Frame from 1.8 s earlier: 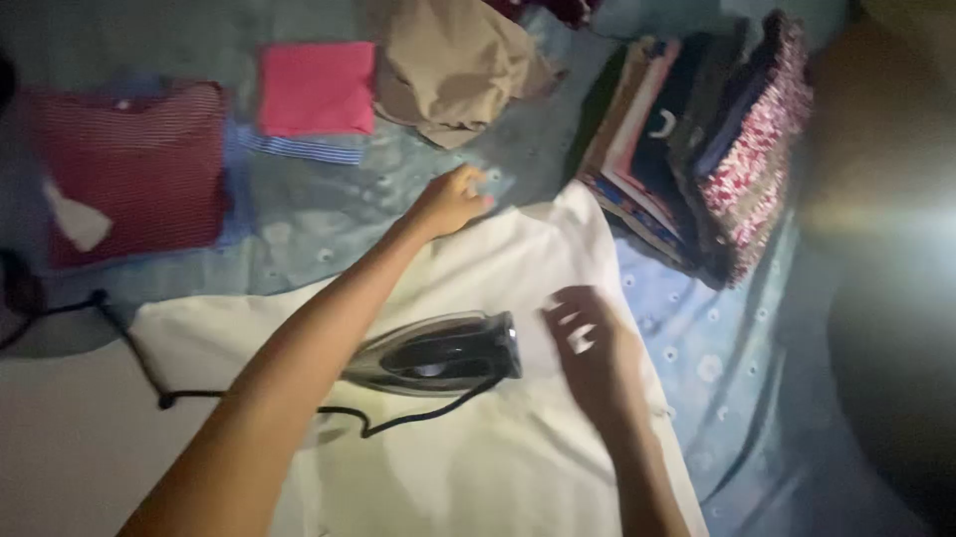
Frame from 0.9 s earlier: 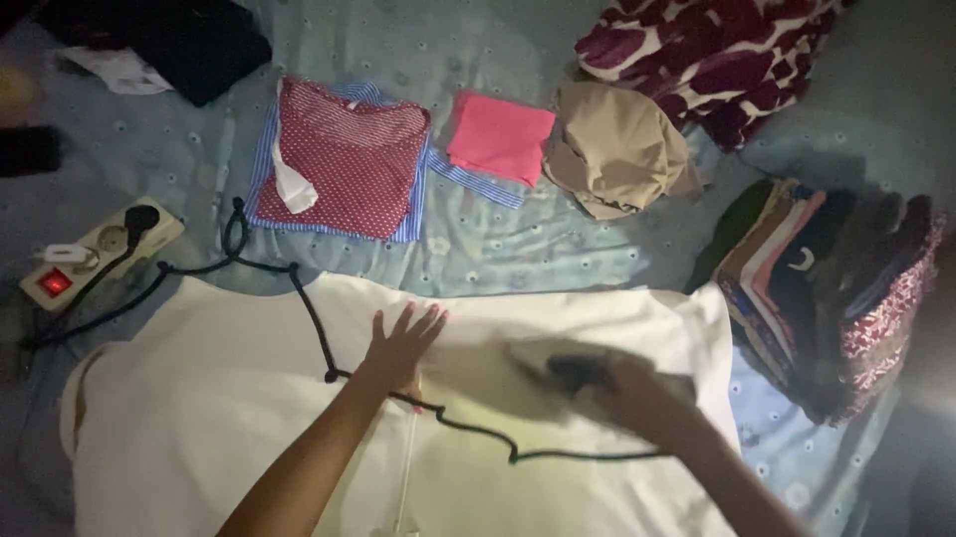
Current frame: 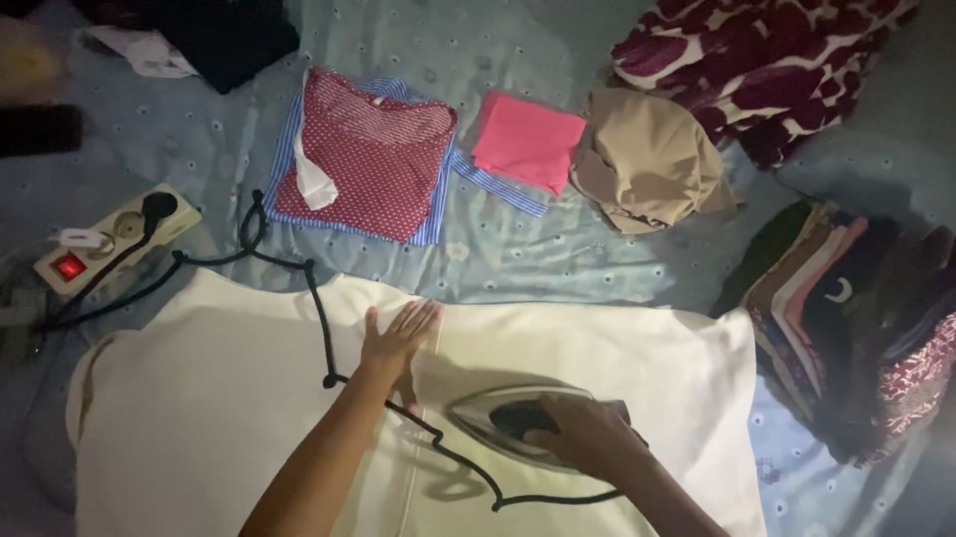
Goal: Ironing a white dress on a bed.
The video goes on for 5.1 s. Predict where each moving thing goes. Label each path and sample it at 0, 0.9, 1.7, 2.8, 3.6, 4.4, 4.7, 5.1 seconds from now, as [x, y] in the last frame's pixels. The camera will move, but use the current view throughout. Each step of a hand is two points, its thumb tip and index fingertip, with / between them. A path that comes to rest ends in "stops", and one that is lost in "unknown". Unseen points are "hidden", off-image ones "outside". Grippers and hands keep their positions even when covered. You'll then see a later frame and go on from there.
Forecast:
black and silver corded iron: [538, 427] [620, 415] [723, 414] [650, 480] [724, 394] [737, 397] [652, 411] [648, 338]
left hand: [404, 413]/[434, 309] [484, 382]/[486, 319] [509, 415]/[499, 318] [441, 485]/[479, 368] [509, 409]/[506, 322] [503, 411]/[503, 321] [490, 413]/[488, 312] [483, 413]/[483, 309]
right hand: [529, 435]/[546, 408] [603, 401]/[623, 395] [718, 389]/[747, 396] [623, 491]/[631, 448] [712, 358]/[742, 370] [725, 374]/[756, 385] [640, 417]/[652, 381] [631, 344]/[651, 315]

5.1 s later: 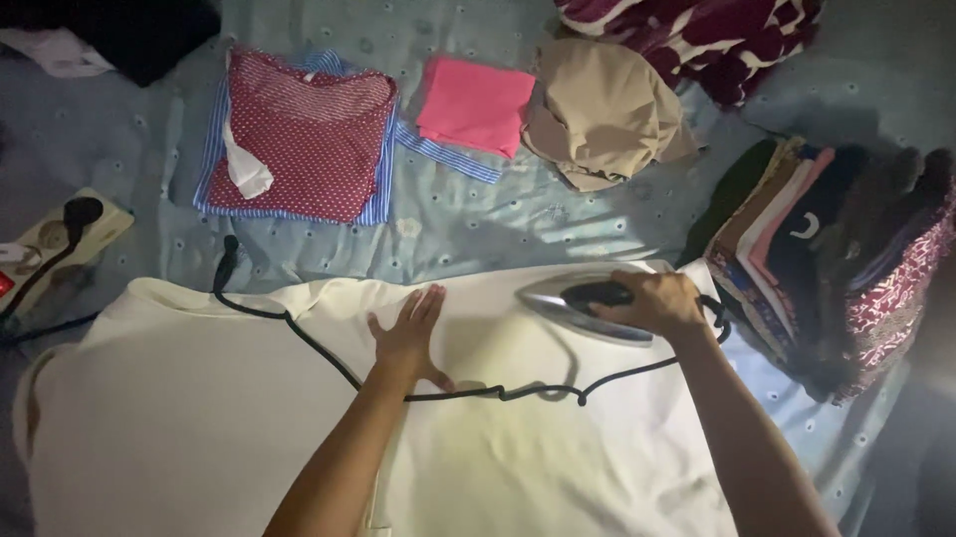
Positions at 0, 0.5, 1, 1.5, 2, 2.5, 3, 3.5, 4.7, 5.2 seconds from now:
black and silver corded iron: [606, 306] [602, 334] [573, 379] [540, 350] [503, 400] [490, 349] [496, 471] [474, 498] [547, 466] [687, 417]
left hand: [447, 399]/[439, 292] [445, 390]/[436, 290] [411, 407]/[396, 310] [392, 410]/[383, 305] [373, 402]/[382, 304] [369, 422]/[382, 308] [347, 467]/[350, 345] [351, 507]/[342, 378] [388, 383]/[379, 344] [463, 390]/[442, 338]
right hand: [591, 314]/[613, 281] [592, 341]/[618, 312] [560, 398]/[570, 360] [520, 353]/[551, 325] [487, 414]/[515, 384] [471, 347]/[506, 321] [477, 487]/[506, 457] [450, 513]/[484, 477] [524, 473]/[559, 446] [684, 389]/[719, 402]

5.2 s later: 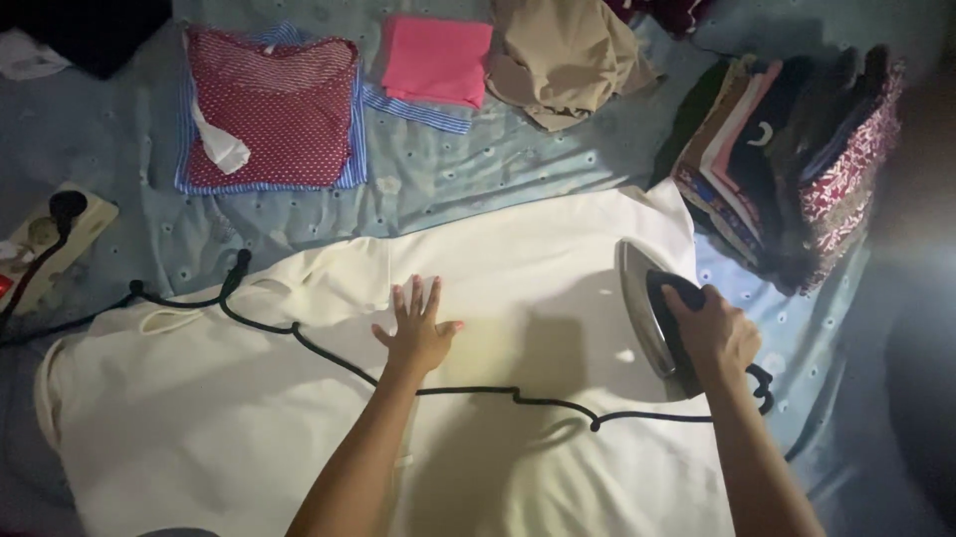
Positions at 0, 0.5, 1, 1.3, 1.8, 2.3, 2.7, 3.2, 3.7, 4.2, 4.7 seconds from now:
black and silver corded iron: [668, 318] [641, 348] [687, 375] [748, 346] [631, 335] [666, 278] [673, 285] [656, 282] [662, 273] [691, 260] [651, 271]
left hand: [463, 325]/[437, 281] [495, 299]/[484, 262] [511, 312]/[495, 272] [511, 312]/[495, 272] [497, 292]/[485, 257] [545, 250]/[555, 217] [560, 230]/[569, 199] [606, 210]/[599, 192] [641, 209]/[629, 188] [589, 171]/[588, 171] [499, 276]/[485, 240]
right hand: [663, 291]/[695, 301] [629, 340]/[668, 339] [681, 359]/[713, 373] [740, 329]/[776, 345] [620, 326]/[643, 313] [663, 244]/[689, 261] [657, 266]/[684, 280] [649, 266]/[675, 281] [653, 261]/[677, 276] [691, 239]/[714, 262] [642, 246]/[667, 254]

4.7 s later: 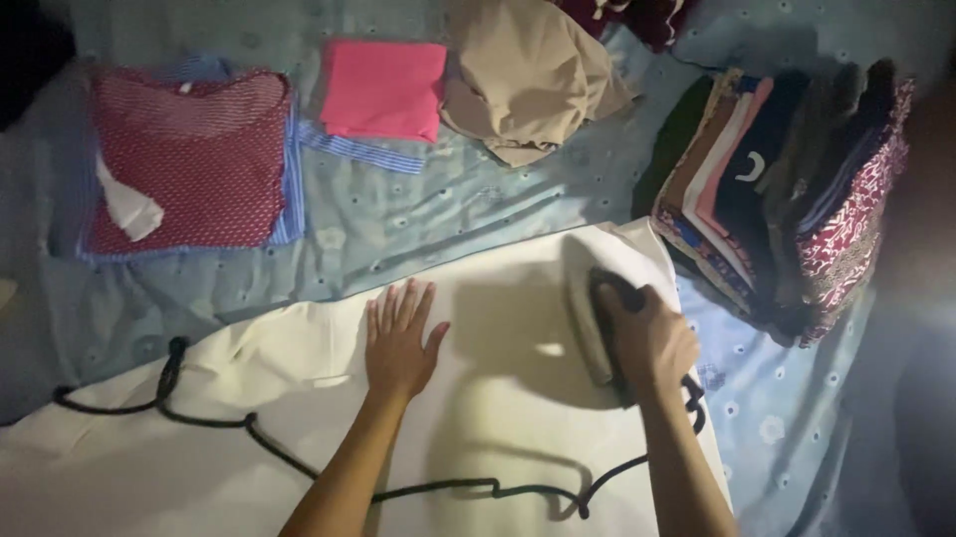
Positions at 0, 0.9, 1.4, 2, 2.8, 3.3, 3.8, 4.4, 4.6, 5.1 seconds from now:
black and silver corded iron: [611, 319] [547, 482] outside outside outside outside outside outside [625, 525] [630, 521]
left hand: [447, 325]/[430, 285] [354, 528]/[313, 414] outside/[284, 505] outside/[331, 526] outside/[322, 526] outside/[377, 511] outside/[425, 507] outside/[415, 472] outside/[417, 473] outside/[404, 455]
right hand: [599, 294]/[630, 297] [523, 498]/[549, 457] outside/[496, 526] outside/[484, 526] outside outside outside outside [605, 532]/[642, 506] outside/[652, 512]

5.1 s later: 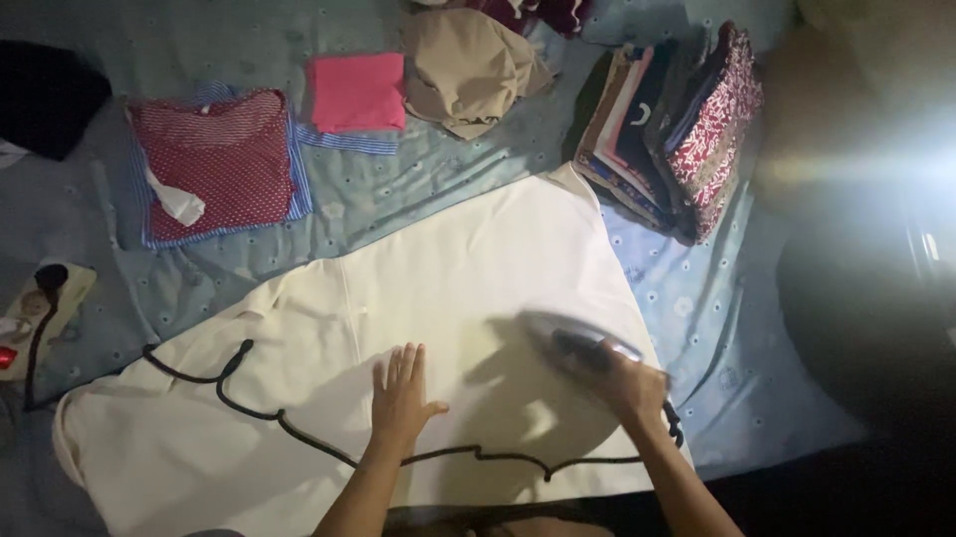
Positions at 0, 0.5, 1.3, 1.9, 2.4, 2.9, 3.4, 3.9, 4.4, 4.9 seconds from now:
black and silver corded iron: [589, 352] [562, 324] [533, 320] [530, 264] [492, 264] [511, 270] [568, 240] [635, 267] [571, 390] [587, 363]
left hand: [446, 405]/[419, 345] [436, 426]/[415, 344] [427, 350]/[397, 275] [408, 336]/[406, 259] [404, 330]/[384, 250] [401, 331]/[381, 251] [401, 331]/[381, 252] [403, 335]/[409, 261] [457, 413]/[450, 344] [442, 424]/[437, 344]
right hand: [580, 367]/[603, 345] [547, 337]/[566, 312] [525, 334]/[529, 306] [520, 259]/[538, 241] [472, 272]/[485, 253] [500, 272]/[513, 249] [557, 222]/[584, 221] [621, 254]/[650, 259] [563, 408]/[578, 379] [577, 371]/[600, 350]

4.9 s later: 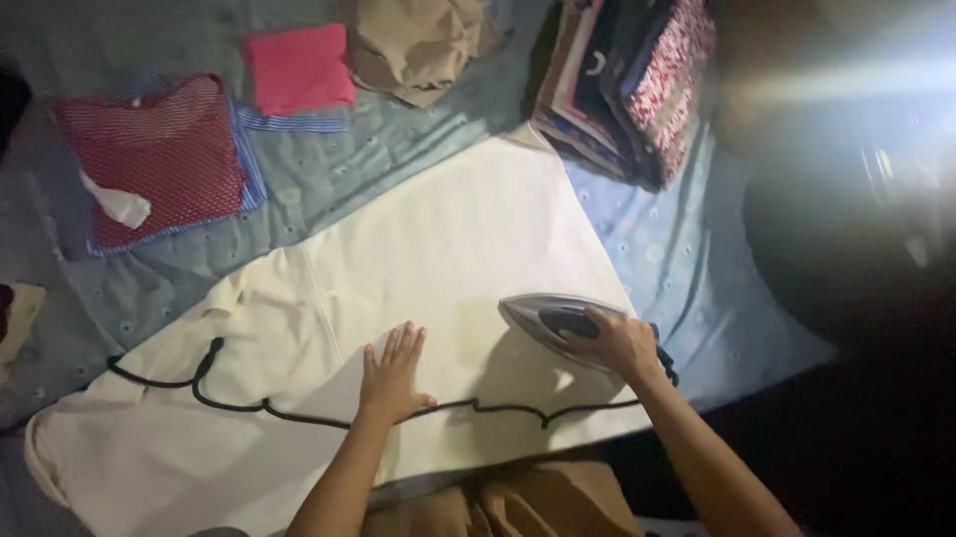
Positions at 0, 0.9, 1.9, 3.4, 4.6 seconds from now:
black and silver corded iron: [574, 327] [583, 405] [499, 453] [462, 401] [214, 414]
left hand: [436, 404]/[422, 325] [392, 504]/[371, 410] [377, 500]/[348, 420] [259, 456]/[184, 445] [88, 360]/[44, 328]
right hand: [565, 336]/[585, 312] [575, 423]/[595, 393] [488, 489]/[496, 448] [449, 426]/[463, 382] [184, 443]/[214, 401]

